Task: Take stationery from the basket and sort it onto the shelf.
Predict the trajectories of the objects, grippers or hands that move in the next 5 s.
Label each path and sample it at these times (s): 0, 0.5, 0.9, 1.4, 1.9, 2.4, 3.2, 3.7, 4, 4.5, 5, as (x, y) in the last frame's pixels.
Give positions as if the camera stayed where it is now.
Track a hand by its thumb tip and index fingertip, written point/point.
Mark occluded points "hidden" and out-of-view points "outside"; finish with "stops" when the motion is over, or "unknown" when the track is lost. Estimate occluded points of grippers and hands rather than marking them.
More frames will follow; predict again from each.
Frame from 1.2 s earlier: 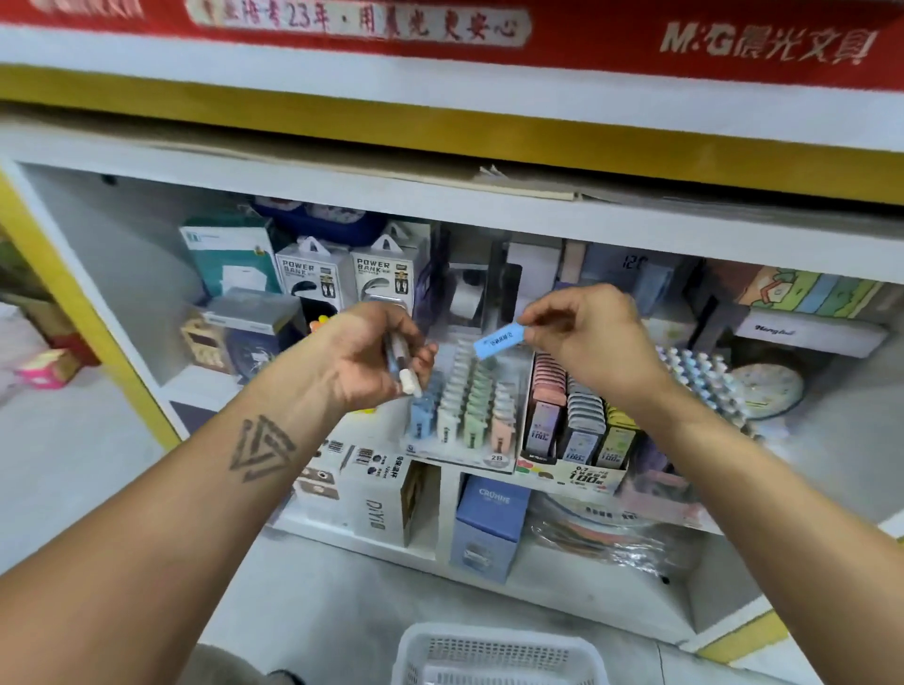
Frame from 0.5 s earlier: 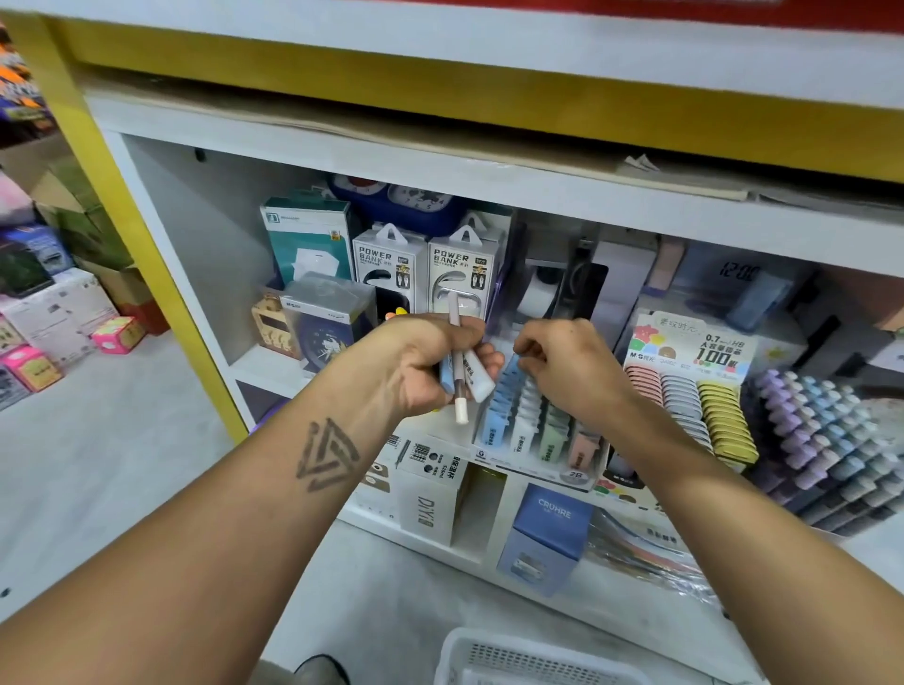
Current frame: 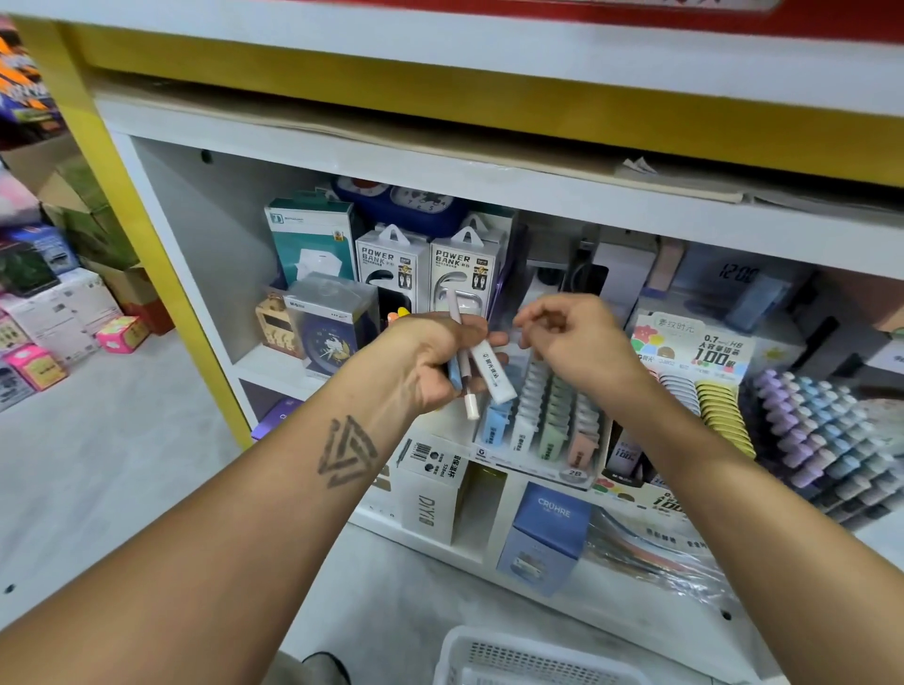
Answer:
white pencil lead case: (493, 371) (578, 316) (572, 319) (545, 336) hidden hidden hidden hidden hidden hidden hidden
pale pink pen: (463, 360) (483, 366) (491, 363) (482, 361) (503, 369) (514, 363) (543, 374) (564, 363) (581, 341) (850, 396) (849, 488)
blue pencil lead case: (453, 371) (473, 364) (481, 364) (472, 361) (491, 369) (503, 369) (515, 390) (518, 390) (545, 376) (666, 397) (739, 433)
left hand: (482, 339)/(490, 330) (492, 328)/(504, 330) (493, 343)/(503, 337) (485, 338)/(497, 332) (507, 346)/(519, 343) (521, 348)/(538, 350) (559, 369)/(581, 371) (570, 369)/(582, 370) (584, 343)/(606, 350) (699, 364)/(728, 403) (758, 411)/(753, 407)
right hand: (521, 328)/(510, 326) (593, 296)/(587, 286) (595, 309)/(579, 301) (566, 323)/(555, 324) (595, 351)/(574, 351) (593, 369)/(577, 368) (571, 317)/(568, 308) (604, 311)/(593, 280) (628, 390)/(590, 347) outside (860, 452)/(860, 440)

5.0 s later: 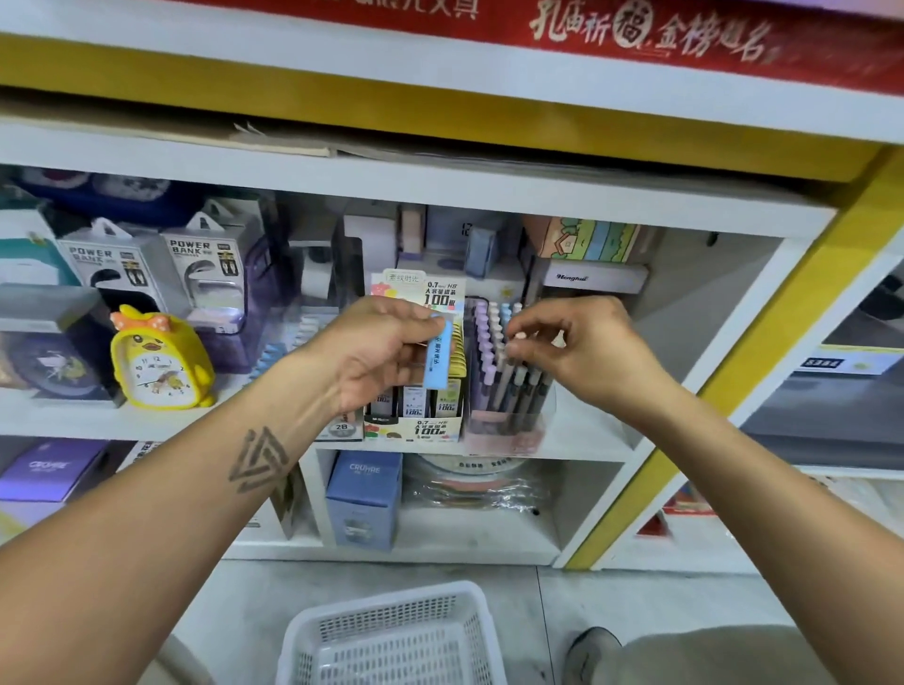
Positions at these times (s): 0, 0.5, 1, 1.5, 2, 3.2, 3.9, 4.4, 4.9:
blue pencil lead case: (438, 353) (442, 351) (364, 345) (302, 309) (277, 328) hidden hidden hidden hidden
left hand: (443, 332)/(448, 330) (442, 332)/(447, 325) (366, 323)/(369, 305) (250, 327)/(268, 324) (236, 386)/(264, 367) (249, 357)/(260, 348) (335, 351)/(329, 318) (439, 350)/(434, 310) (414, 317)/(406, 289)
right hand: (507, 346)/(506, 337) (481, 344)/(492, 350) (383, 313)/(380, 313) (331, 285)/(325, 279) (299, 302)/(293, 301) (301, 310)/(271, 291) (362, 363)/(382, 315) (449, 339)/(476, 302) (497, 300)/(508, 286)

